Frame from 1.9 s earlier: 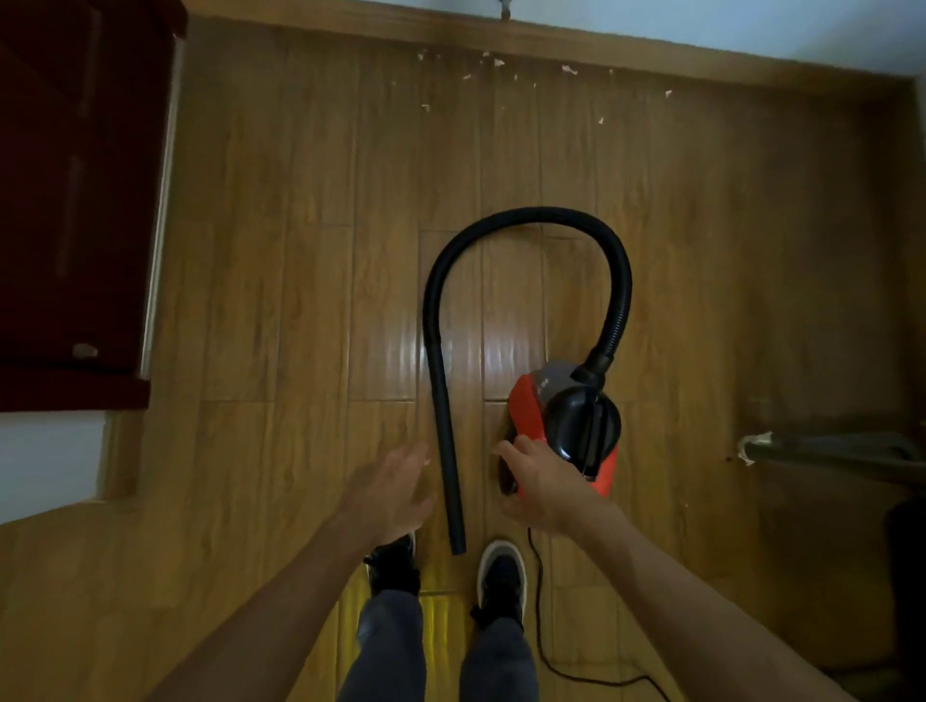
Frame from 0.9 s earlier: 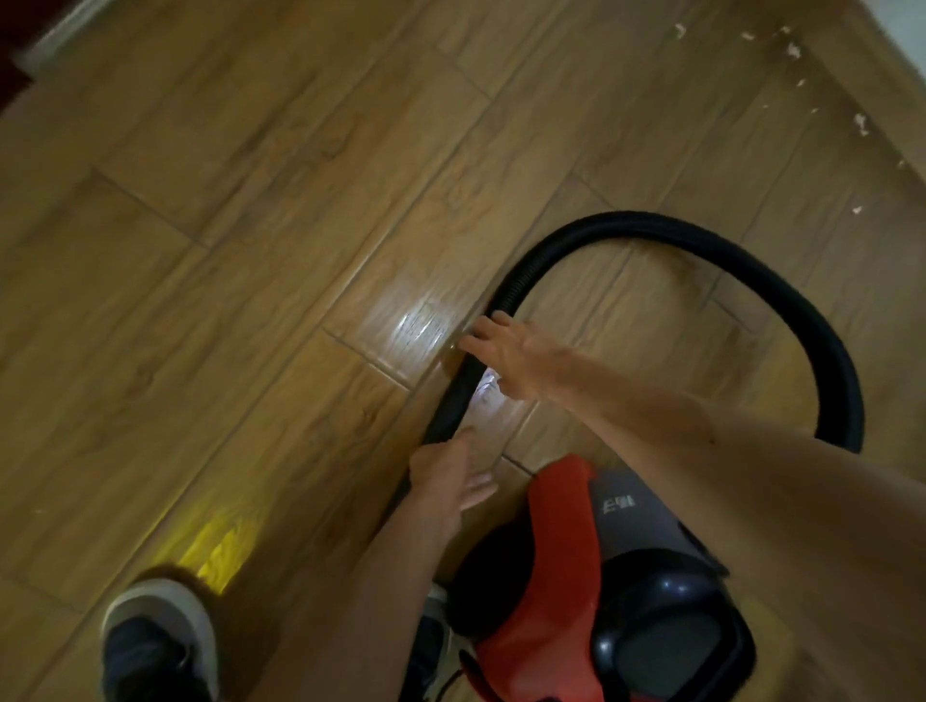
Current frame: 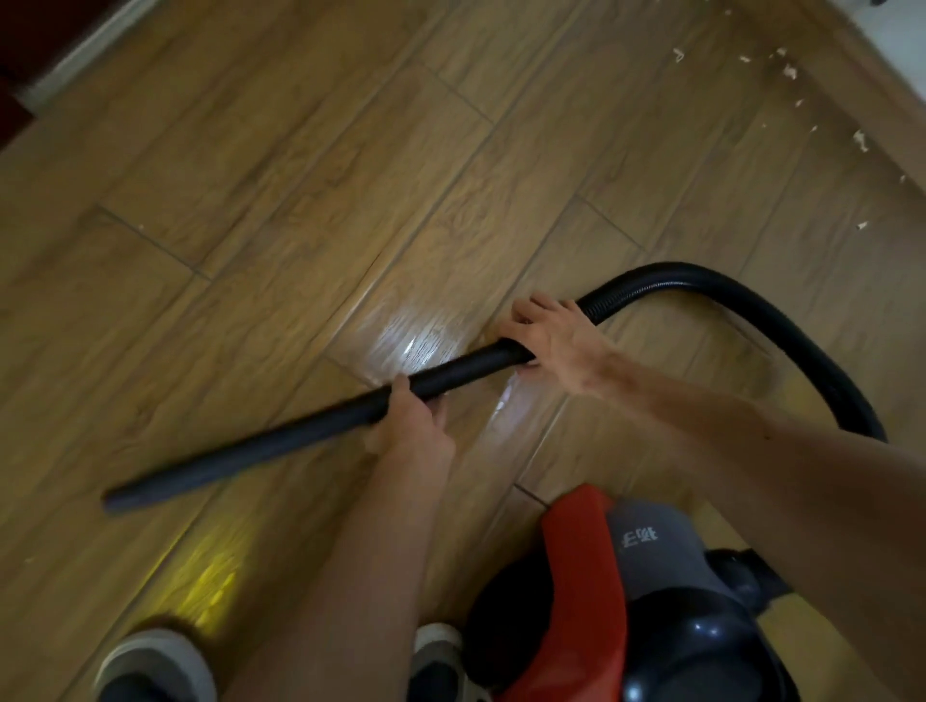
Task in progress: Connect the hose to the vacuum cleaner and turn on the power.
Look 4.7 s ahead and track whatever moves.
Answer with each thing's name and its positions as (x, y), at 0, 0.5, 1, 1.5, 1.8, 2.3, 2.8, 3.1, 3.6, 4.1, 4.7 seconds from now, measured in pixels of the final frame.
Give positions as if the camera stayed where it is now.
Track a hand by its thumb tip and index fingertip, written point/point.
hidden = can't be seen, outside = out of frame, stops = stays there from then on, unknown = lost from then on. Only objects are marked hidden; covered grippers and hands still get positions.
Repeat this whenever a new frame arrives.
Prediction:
black vacuum hose with wand: (441, 379) (711, 132) hidden hidden hidden hidden outside outside outside outside outside
left hand: (411, 371)/(402, 391) (728, 28)/(599, 51) unknown
right hand: (521, 376)/(505, 337) (792, 272)/(815, 230) unknown

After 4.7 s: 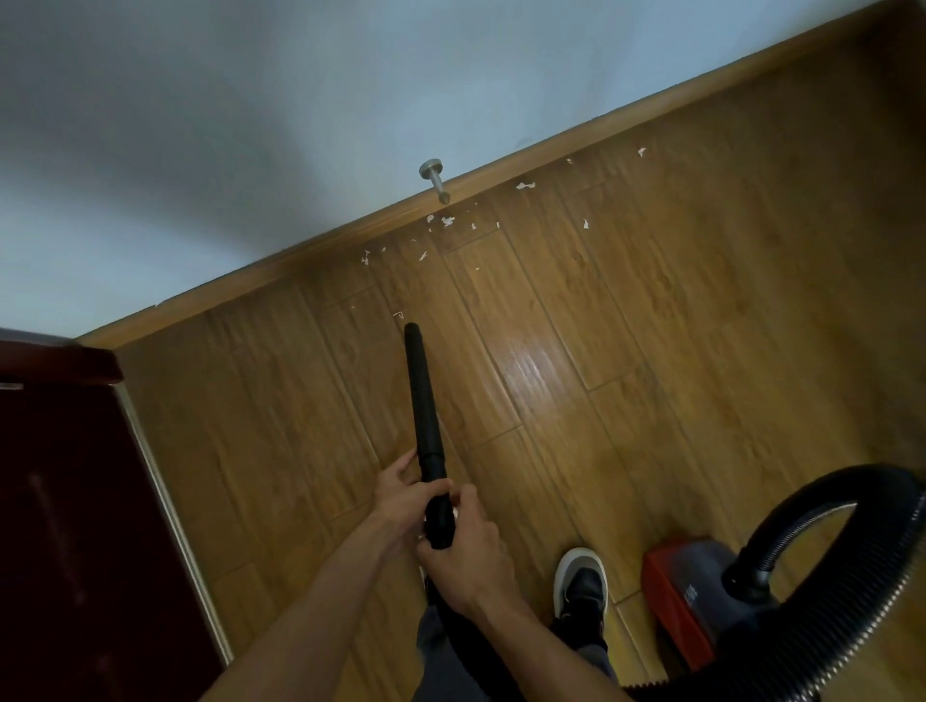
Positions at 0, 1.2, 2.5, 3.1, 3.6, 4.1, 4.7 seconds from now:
black vacuum hose with wand: (430, 456) (663, 520) (782, 635) (761, 622) (735, 600) (732, 589) (708, 555)
left hand: (459, 488)/(421, 449) (690, 566)/(642, 497) (798, 687)/(770, 622) (765, 659)/(761, 607) (743, 641)/(726, 582) (741, 629)/(724, 573) (726, 600)/(695, 549)
right hand: (416, 532)/(439, 505) (659, 618)/(683, 568) outside outside outside (739, 688)/outside outside

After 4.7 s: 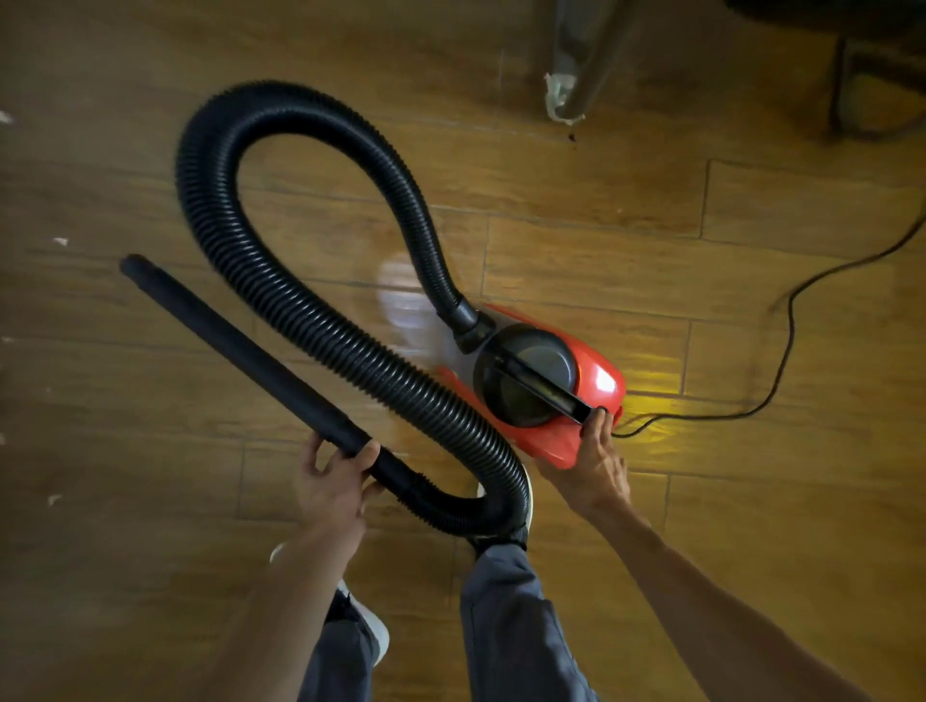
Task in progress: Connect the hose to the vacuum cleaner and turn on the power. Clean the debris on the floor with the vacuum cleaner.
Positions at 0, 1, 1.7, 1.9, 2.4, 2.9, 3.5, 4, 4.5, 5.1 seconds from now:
black vacuum hose with wand: (333, 426) (79, 538) outside outside outside outside outside outside outside outside
red and black canister vacuum cleaner: (538, 384) (489, 354) stops
left hand: (374, 443)/(335, 425) (112, 570)/(129, 543) (38, 681)/(47, 656) (19, 694)/(34, 668) (16, 623)/(37, 613) outside/(13, 618) outside outside outside outside
right hand: (531, 457)/(599, 410) (68, 569)/(113, 509) outside/(37, 626) (4, 674)/(36, 639) (22, 622)/(41, 595) (5, 620)/(26, 593) outside outside outside outside

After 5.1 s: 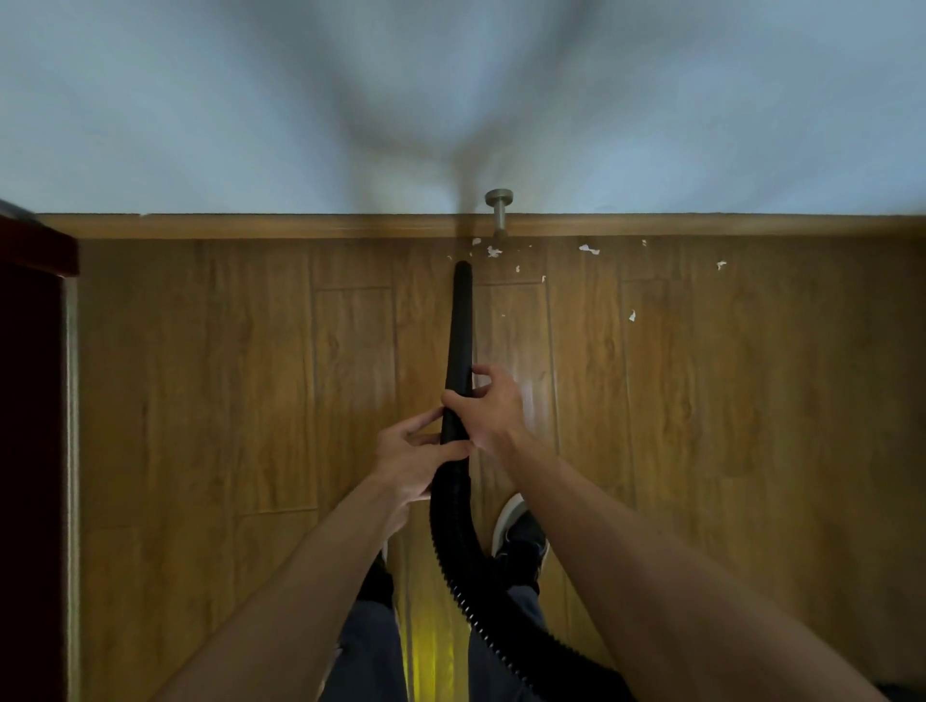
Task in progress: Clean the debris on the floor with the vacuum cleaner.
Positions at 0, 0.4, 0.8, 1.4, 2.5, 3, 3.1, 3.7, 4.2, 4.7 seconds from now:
black vacuum hose with wand: (456, 420) (468, 395) (524, 409) (476, 456) (553, 381) (614, 399) (626, 421) (639, 426) (660, 339) (709, 328)
left hand: (479, 450)/(454, 408) (494, 421)/(466, 380) (551, 435)/(522, 392) (503, 495)/(475, 454) (584, 404)/(554, 366) (649, 424)/(618, 384) (659, 452)/(628, 410) (675, 455)/(645, 418) (700, 360)/(669, 328) (750, 347)/(723, 318)
right hand: (444, 392)/(471, 367) (461, 367)/(484, 345) (513, 381)/(535, 365) (459, 437)/(484, 407) (547, 350)/(569, 336) (604, 369)/(626, 355) (615, 395)/(637, 380) (623, 395)/(642, 382) (651, 315)/(665, 309) (704, 305)/(716, 308)

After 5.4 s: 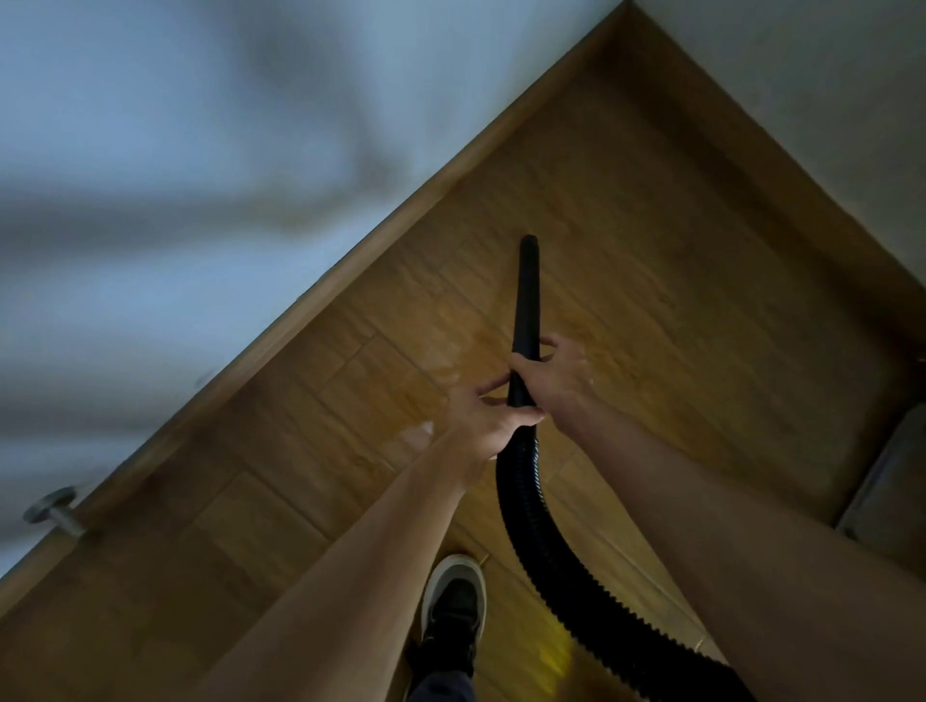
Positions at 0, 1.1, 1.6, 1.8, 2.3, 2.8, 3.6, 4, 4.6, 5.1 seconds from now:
black vacuum hose with wand: (521, 388) (583, 320) (487, 321) (472, 354) (392, 447) (329, 518) (328, 602) (257, 658) outside outside
left hand: (551, 413)/(520, 381) (607, 339)/(582, 312) (515, 342)/(488, 311) (496, 377)/(473, 349) (410, 491)/(390, 446) (341, 589)/(323, 530) (319, 698)/(316, 621) outside/(243, 685) outside outside
right hand: (507, 352)/(529, 335) (571, 292)/(588, 288) (477, 289)/(490, 281) (459, 322)/(479, 309) (376, 417)/(405, 386) (313, 483)/(344, 444) (324, 560)/(356, 526) (261, 614)/(294, 583) (166, 667)/(211, 612) outside/(245, 656)

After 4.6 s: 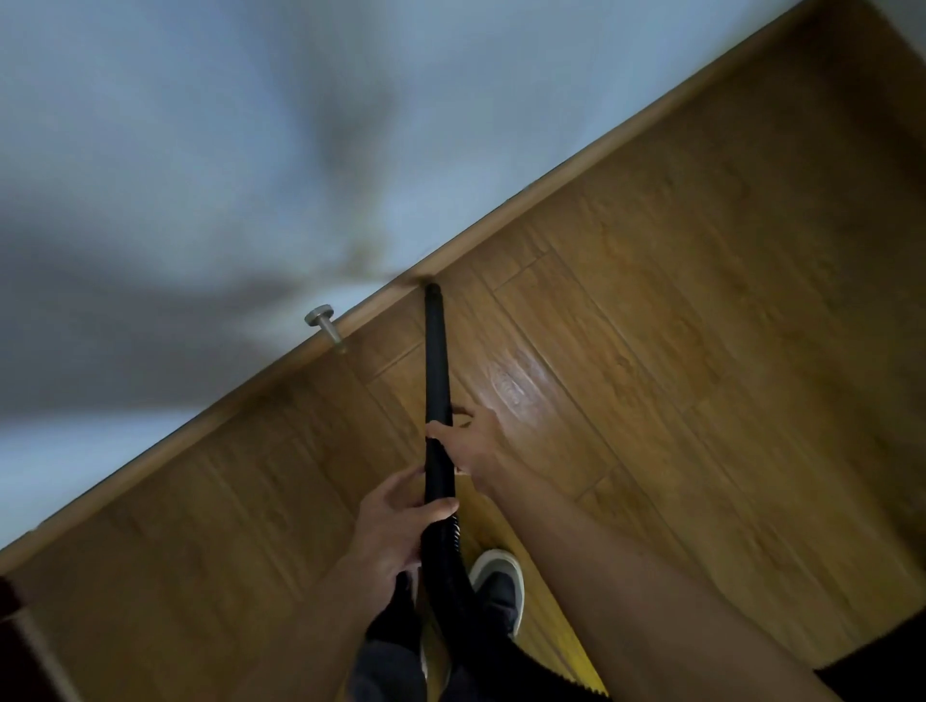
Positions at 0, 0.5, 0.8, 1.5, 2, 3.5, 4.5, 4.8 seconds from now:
black vacuum hose with wand: (440, 456) (464, 502) (387, 521) (271, 607) (339, 642) outside outside outside
left hand: (460, 508)/(444, 474) (483, 560)/(461, 517) (399, 579)/(388, 538) (288, 680)/(267, 632) outside/(333, 686) outside outside outside
right hand: (421, 427)/(441, 408) (447, 469)/(463, 447) (375, 485)/(396, 460) (254, 578)/(282, 549) (329, 608)/(355, 570) outside outside outside

